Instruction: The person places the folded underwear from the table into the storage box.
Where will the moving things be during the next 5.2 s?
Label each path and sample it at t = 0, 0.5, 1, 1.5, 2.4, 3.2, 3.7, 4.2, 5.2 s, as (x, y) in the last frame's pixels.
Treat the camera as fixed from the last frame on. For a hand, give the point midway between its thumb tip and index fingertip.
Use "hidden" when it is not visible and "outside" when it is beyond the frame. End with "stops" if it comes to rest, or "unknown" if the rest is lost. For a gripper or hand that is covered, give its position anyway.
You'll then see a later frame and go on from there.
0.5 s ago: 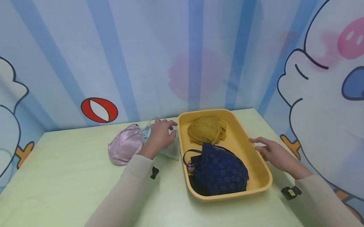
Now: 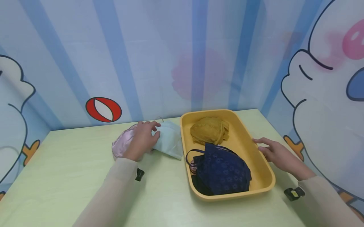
pink satin bra: (123, 143) (123, 143) (123, 143) (123, 143) (130, 143) (123, 134) (122, 129) (122, 118) (83, 84)
light blue bra: (167, 139) (167, 139) (167, 139) (167, 139) (167, 139) (167, 139) (167, 139) (163, 141) (156, 148)
left hand: (161, 127) (140, 131) (120, 140) (123, 140) (127, 138) (119, 129) (118, 123) (116, 113) (72, 76)

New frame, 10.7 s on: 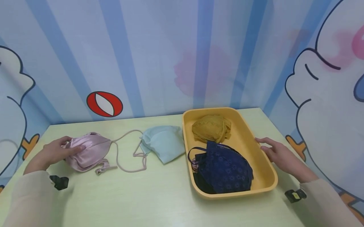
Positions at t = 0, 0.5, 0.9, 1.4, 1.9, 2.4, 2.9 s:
pink satin bra: (88, 151) (94, 148) (97, 148) (102, 134) (111, 115) (132, 95) hidden
left hand: (86, 141) (89, 143) (91, 136) (96, 128) (103, 112) (123, 94) unknown

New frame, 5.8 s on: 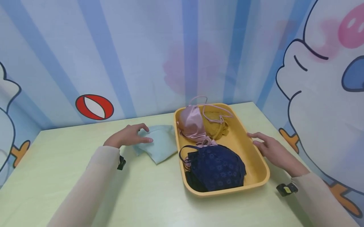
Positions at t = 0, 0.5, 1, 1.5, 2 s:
light blue bra: (158, 143) (157, 143) (156, 139) (151, 116) hidden
left hand: (153, 135) (154, 138) (149, 129) (138, 111) unknown

